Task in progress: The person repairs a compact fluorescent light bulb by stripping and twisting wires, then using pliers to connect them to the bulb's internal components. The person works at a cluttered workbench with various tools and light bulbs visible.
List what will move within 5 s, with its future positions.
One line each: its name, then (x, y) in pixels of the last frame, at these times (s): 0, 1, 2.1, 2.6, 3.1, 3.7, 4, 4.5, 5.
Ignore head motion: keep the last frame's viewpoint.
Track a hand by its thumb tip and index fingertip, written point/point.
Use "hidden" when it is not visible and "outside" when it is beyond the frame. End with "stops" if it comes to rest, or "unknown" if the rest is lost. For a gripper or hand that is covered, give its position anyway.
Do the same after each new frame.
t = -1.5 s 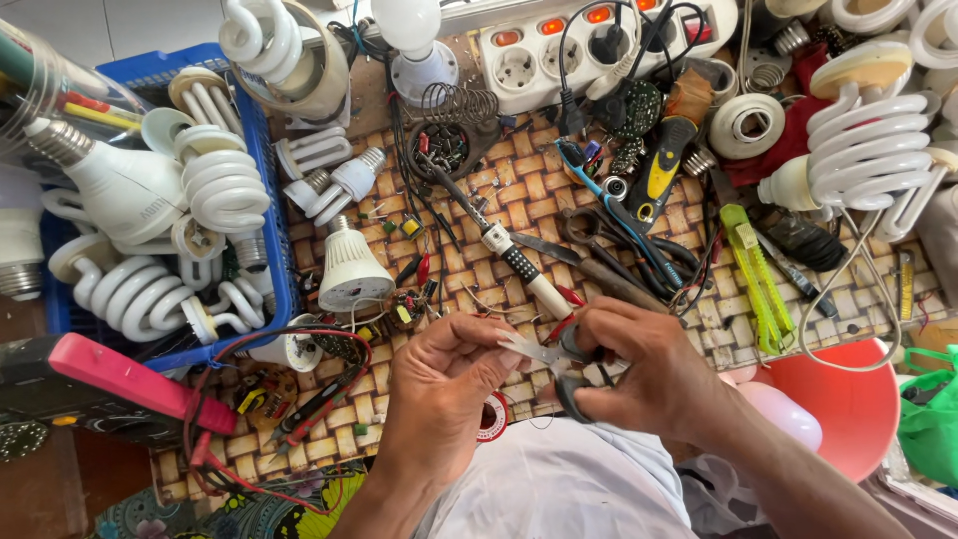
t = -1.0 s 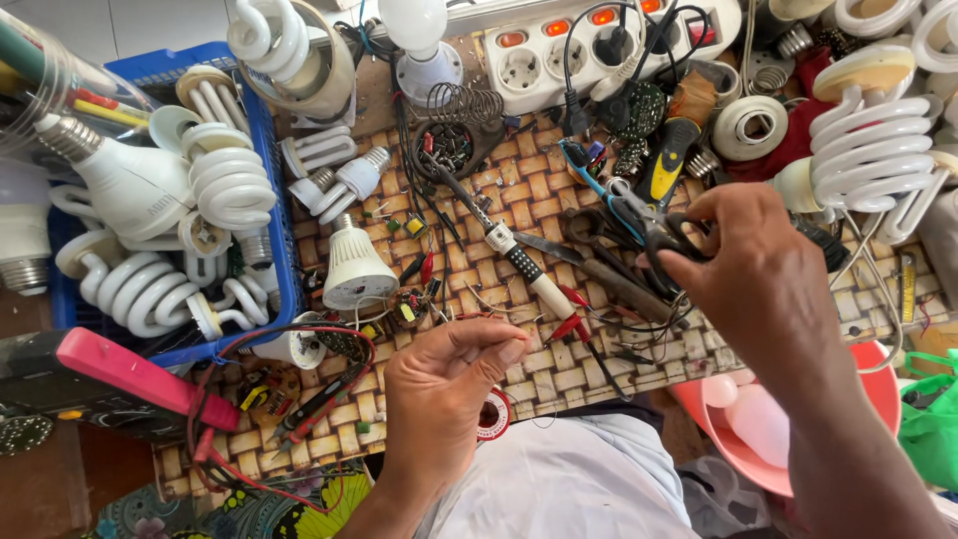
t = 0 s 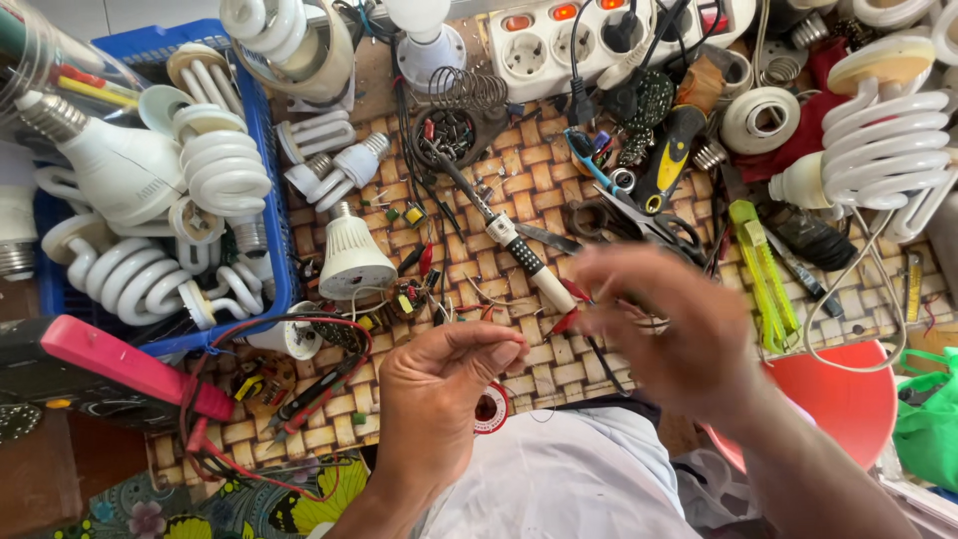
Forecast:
thin wire: (528, 350) (515, 293) (513, 304) stops
left hand: (513, 347)/(511, 335) (503, 302)/(497, 290) (500, 317)/(498, 312) (500, 318)/(498, 313) (499, 320)/(497, 313) (495, 322)/(496, 302) stops
right hand: (586, 307)/(586, 280) (547, 274)/(540, 265) (540, 297)/(543, 288) (541, 298)/(543, 287) (538, 304)/(541, 292) (534, 305)/(536, 293) (532, 303)/(532, 292) stops

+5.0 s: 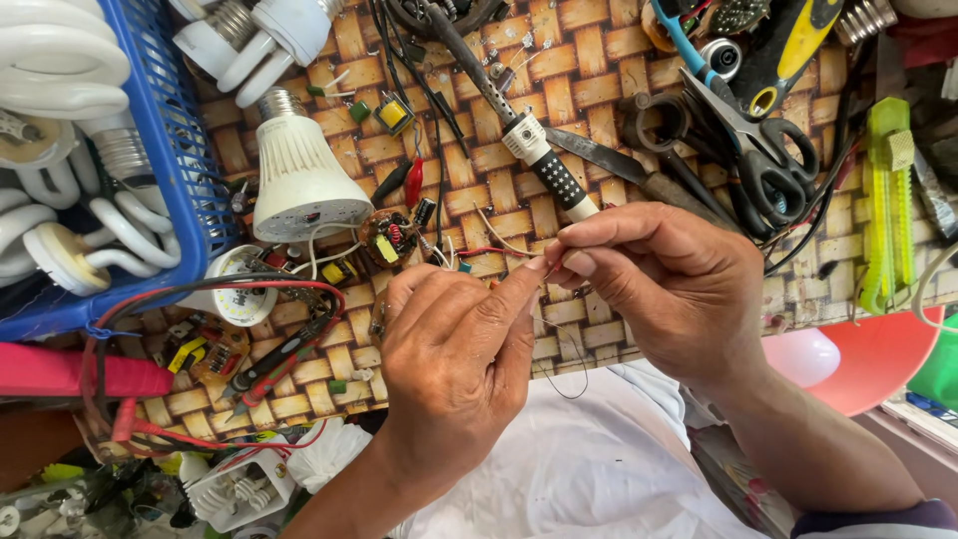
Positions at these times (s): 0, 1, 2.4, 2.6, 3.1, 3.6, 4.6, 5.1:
thin wire: (546, 259) (530, 256) (511, 291) (508, 293) (506, 300) (507, 290) (512, 283) (488, 262)
left hand: (530, 287)/(540, 267) (524, 297)/(505, 262) (490, 300)/(490, 305) (483, 297)/(483, 304) (490, 299)/(486, 309) (500, 296)/(497, 291) (494, 296)/(498, 293) (483, 280)/(471, 249)
right hand: (573, 258)/(570, 244) (562, 279)/(559, 254) (529, 278)/(547, 284) (541, 292)/(536, 281) (535, 294)/(526, 287) (529, 289)/(528, 284) (531, 289)/(521, 261) (808, 119)/(802, 122)

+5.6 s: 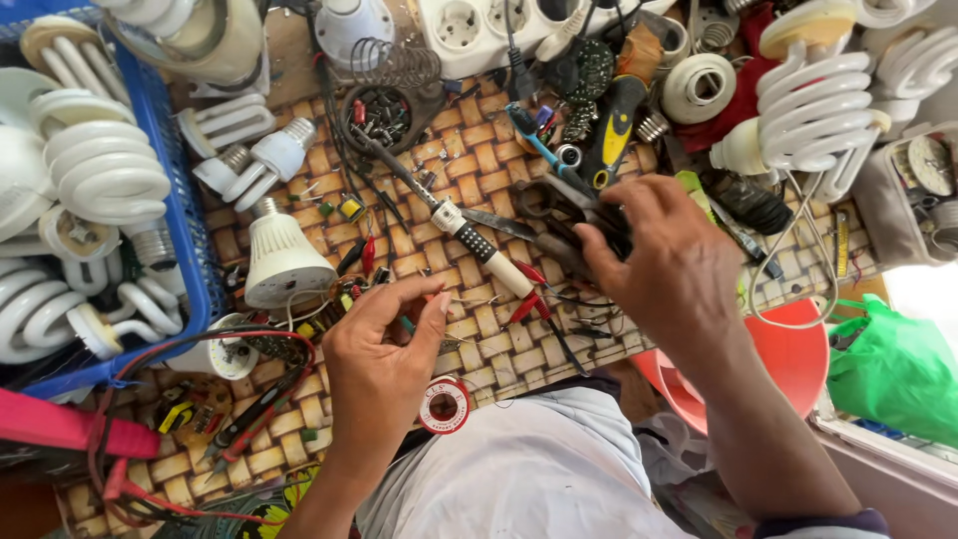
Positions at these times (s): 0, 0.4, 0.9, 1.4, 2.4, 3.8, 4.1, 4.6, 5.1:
black-handled scissors: (596, 207) (636, 168) (633, 150) stops
needle-nose pliers: hidden hidden (606, 249) (622, 218) (557, 243) (499, 284) (498, 283) (501, 282) (557, 252)
thin wire: (451, 290) (457, 285) (487, 287) (449, 297) (434, 295) (433, 295) (429, 289) (428, 280) hidden
left hand: (441, 298)/(443, 285) (443, 291)/(446, 283) (468, 296)/(473, 290) (436, 311)/(439, 298) (424, 304)/(428, 293) (423, 296)/(434, 306) (428, 291)/(437, 303) (432, 289)/(440, 299) (450, 303)/(450, 293)
right hand: (584, 228)/(610, 197) (627, 185)/(653, 150) (591, 250)/(615, 236) (586, 246)/(616, 259) (606, 244)/(589, 252) (480, 299)/(524, 300) (484, 287)/(519, 303) (485, 285)/(520, 300) (545, 276)/(584, 262)

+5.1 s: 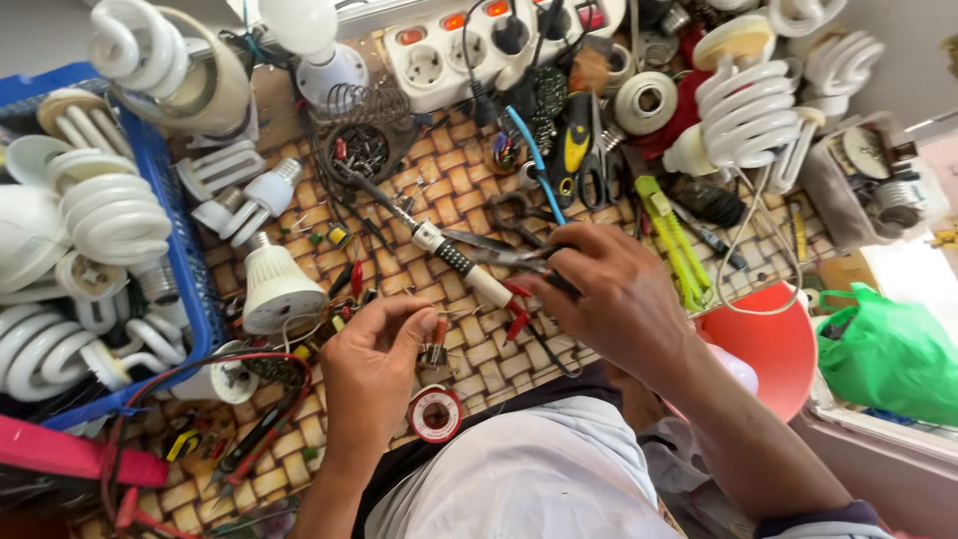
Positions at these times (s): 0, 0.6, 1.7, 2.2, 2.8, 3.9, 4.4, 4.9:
needle-nose pliers: (527, 262) (558, 235) stops
large spiral fluorescent bulb: (745, 108) (733, 105) (677, 146) (422, 313) (328, 392) (362, 368) (368, 349) (377, 356)
round circuit board with yellow transformer: (433, 359) (431, 350) (640, 46) (342, 222) (253, 336) (365, 306) (383, 294) (375, 335)
left hand: (430, 316)/(430, 307) (468, 343)/(432, 313) (633, 42)/(637, 39) (292, 279)/(303, 200) (163, 402)/(177, 326) (225, 407)/(306, 315) (371, 388)/(309, 306) (395, 405)/(356, 304)
right hand: (514, 282)/(549, 267) (695, 125)/(788, 76) (779, 178)/(720, 91) (452, 401)/(425, 273) (351, 410)/(316, 319) (356, 374)/(360, 285) (376, 368)/(368, 267) (379, 372)/(325, 304)

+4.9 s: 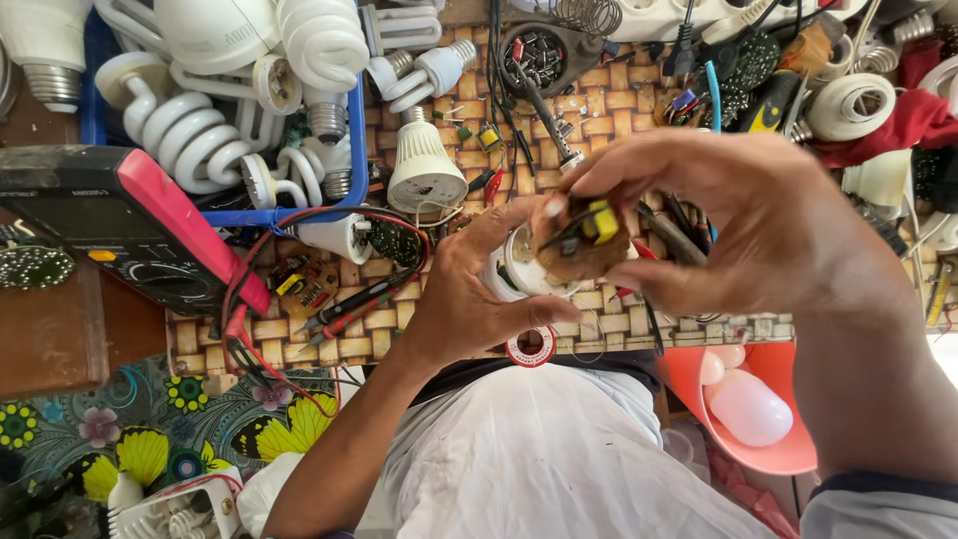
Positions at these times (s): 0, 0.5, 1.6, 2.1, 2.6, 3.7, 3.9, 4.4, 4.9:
needle-nose pliers: (724, 215) (724, 215) (724, 215) (724, 215) (724, 215) (724, 215) (728, 209) (793, 197) (713, 229)
large spiral fluorescent bulb: (518, 266) (513, 270) (519, 276) (520, 283) (532, 288) (541, 282) (548, 275) (589, 274) (576, 277)
round circuit board with yellow transformer: (578, 240) (562, 250) (575, 273) (573, 288) (579, 293) (580, 284) (580, 277) (620, 274) (610, 275)
left hand: (575, 313)/(553, 205) (566, 303)/(550, 209) (569, 331)/(569, 227) (578, 344)/(574, 237) (586, 361)/(583, 244) (598, 344)/(580, 240) (596, 335)/(571, 233) (638, 340)/(609, 232) (637, 340)/(602, 236)
right hand: (607, 272)/(586, 185) (602, 277)/(570, 214) (619, 292)/(569, 253) (600, 317)/(565, 264) (599, 328)/(570, 267) (785, 156)/(774, 148) (757, 202)/(751, 197) (817, 200)/(824, 191) (708, 250)/(713, 248)

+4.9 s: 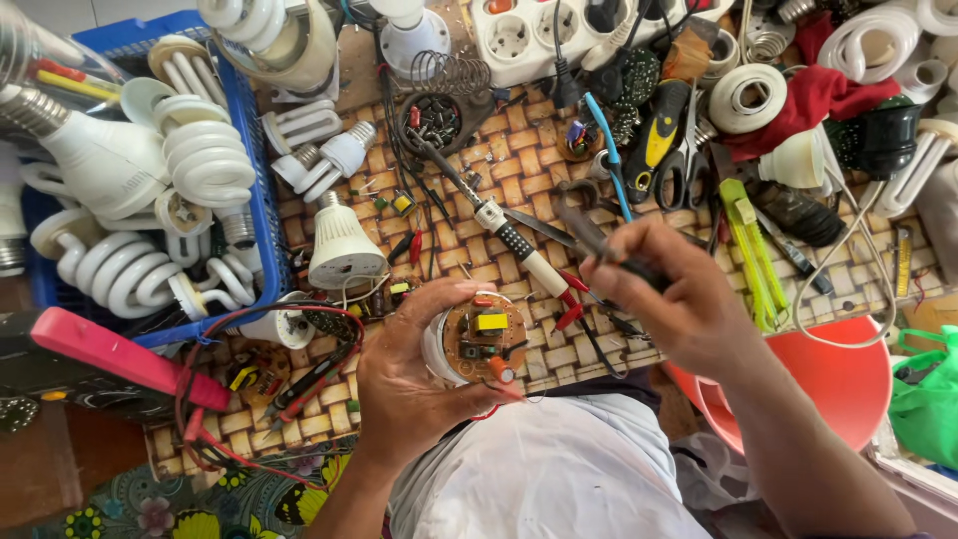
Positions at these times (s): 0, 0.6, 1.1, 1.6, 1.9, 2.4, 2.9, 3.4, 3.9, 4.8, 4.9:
needle-nose pliers: (614, 255) (609, 253) (612, 322) (645, 240) (619, 239) stops
large spiral fluorescent bulb: (449, 344) (430, 348) (460, 329) (439, 340) (449, 331) (480, 324) (480, 328) (446, 352) (447, 354) (438, 354) (437, 353)
round circuit board with yellow transformer: (484, 335) (471, 329) (486, 311) (474, 320) (479, 310) (497, 306) (500, 309) (488, 332) (485, 333) (472, 345) (469, 346)
left hand: (518, 395)/(471, 298) (510, 379)/(448, 292) (530, 344)/(460, 285) (515, 357)/(445, 289) (523, 339)/(451, 281) (522, 332)/(474, 275) (529, 337)/(477, 282) (523, 374)/(467, 296) (510, 387)/(469, 296) (481, 391)/(462, 301) (478, 393)/(462, 302)
right hand: (596, 283)/(604, 278) (591, 270)/(619, 270) (595, 352)/(626, 326) (601, 254)/(621, 263) (592, 259)/(621, 243) (517, 365)/(505, 345) (518, 313)/(520, 318) (525, 373)/(492, 280) (522, 366)/(495, 295) (525, 327)/(507, 317) (528, 319)/(519, 313)

